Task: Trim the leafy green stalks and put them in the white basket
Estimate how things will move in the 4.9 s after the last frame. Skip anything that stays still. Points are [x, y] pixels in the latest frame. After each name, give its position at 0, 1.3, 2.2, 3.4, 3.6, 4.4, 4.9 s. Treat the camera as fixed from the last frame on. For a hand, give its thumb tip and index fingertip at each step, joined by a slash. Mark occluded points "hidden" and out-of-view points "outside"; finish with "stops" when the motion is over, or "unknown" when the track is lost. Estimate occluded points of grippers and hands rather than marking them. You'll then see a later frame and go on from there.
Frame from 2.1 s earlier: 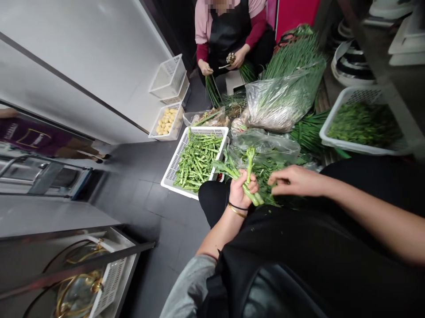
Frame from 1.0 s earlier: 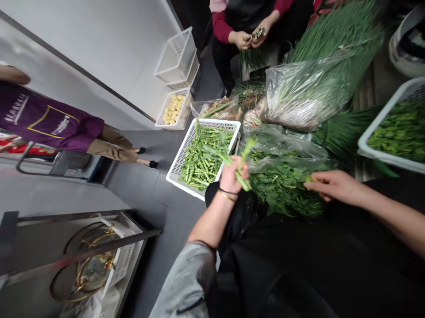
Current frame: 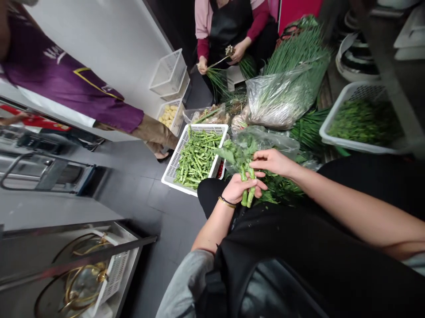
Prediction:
small bunch of green stalks: [245, 172] [184, 153] [248, 169] [250, 170] [246, 171] [252, 173] [255, 176]
left hand: [257, 180]/[262, 175] [201, 153]/[200, 152] [251, 166]/[253, 167] [251, 169]/[246, 174] [247, 169]/[246, 173] [253, 171]/[252, 176] [255, 174]/[260, 178]
right hand: [251, 164]/[255, 165] [261, 184]/[259, 180] [250, 161]/[258, 168] [247, 168]/[251, 172] [265, 187]/[266, 186] [254, 168]/[263, 172] [264, 165]/[260, 170]

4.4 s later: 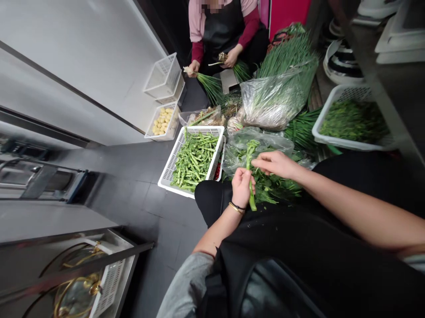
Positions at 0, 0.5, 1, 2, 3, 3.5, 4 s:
small bunch of green stalks: [250, 172] [253, 175] [252, 175] [247, 175] [178, 165] hidden hidden
clear plastic bag of leafy stalks: [262, 143] [262, 143] [262, 143] [262, 143] [262, 143] [253, 154] [252, 146]
left hand: [250, 170]/[250, 175] [252, 173]/[257, 177] [252, 172]/[258, 177] [244, 169]/[252, 182] [183, 159]/[179, 159] [245, 178]/[253, 167] [237, 166]/[234, 169]
right hand: [251, 167]/[260, 171] [261, 163]/[258, 169] [261, 169]/[254, 165] [247, 165]/[254, 170] [284, 133]/[285, 124] [260, 183]/[256, 186] [249, 157]/[251, 157]

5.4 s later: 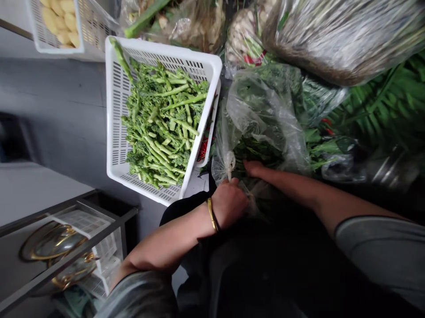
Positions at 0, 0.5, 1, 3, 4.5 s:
clear plastic bag of leafy stalks: [260, 133] [261, 132] [266, 143] hidden hidden
left hand: [240, 200]/[236, 211] [241, 203]/[236, 206] [243, 221]/[245, 209] unknown
right hand: [245, 172]/[245, 166] [249, 168]/[248, 162] [288, 130]/[283, 122] unknown

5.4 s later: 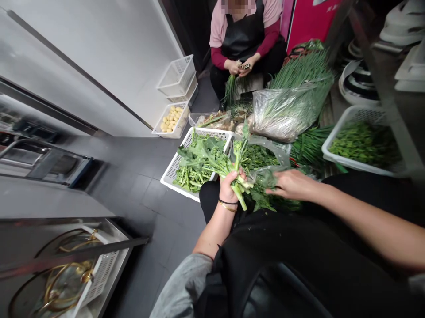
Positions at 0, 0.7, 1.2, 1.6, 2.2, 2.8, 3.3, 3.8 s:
large bunch of leafy green stalks: [226, 165] [227, 165] [238, 171] [236, 167] [227, 169] [234, 168] [223, 170] [178, 151]
left hand: [240, 173]/[238, 170] [241, 176]/[240, 174] [250, 183]/[249, 175] [257, 186]/[251, 176] [243, 180]/[241, 176] [252, 187]/[244, 177] [246, 183]/[240, 177] [195, 154]/[194, 153]

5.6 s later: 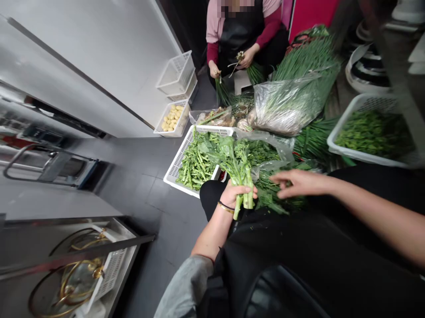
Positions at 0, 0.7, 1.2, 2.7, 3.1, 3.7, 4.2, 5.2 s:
large bunch of leafy green stalks: [238, 170] [239, 168] [241, 168] [209, 164] [187, 148] [239, 170] [239, 169] [232, 171]
left hand: [254, 189]/[254, 186] [258, 186]/[251, 181] [259, 191]/[253, 183] [225, 169]/[224, 167] [204, 149]/[202, 151] [252, 181]/[251, 183] [251, 184]/[254, 185] [245, 173]/[241, 172]

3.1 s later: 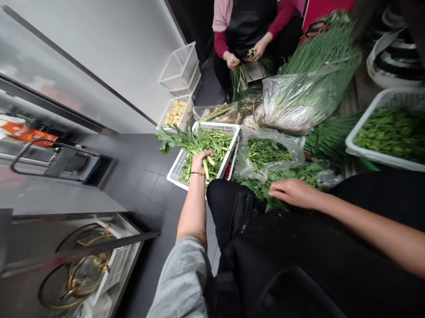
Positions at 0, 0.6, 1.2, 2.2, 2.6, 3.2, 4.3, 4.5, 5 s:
large bunch of leafy green stalks: [193, 146] [250, 172] [251, 171] [242, 172] [250, 170] [249, 165] [261, 178] [253, 173] [259, 173]
left hand: [211, 147]/[209, 149] [264, 185]/[263, 186] [265, 188]/[267, 189] [257, 176]/[252, 174] [264, 181]/[257, 177] [268, 185]/[263, 180] [265, 195]/[270, 194] [272, 192]/[267, 186] [279, 200]/[276, 198]
right hand: [268, 191]/[274, 196] [272, 166]/[278, 172] [271, 175]/[277, 184] [265, 179]/[268, 184] [271, 168]/[272, 172] [275, 172]/[279, 173] [277, 163]/[267, 162] [261, 170]/[273, 175] [271, 165]/[273, 176]

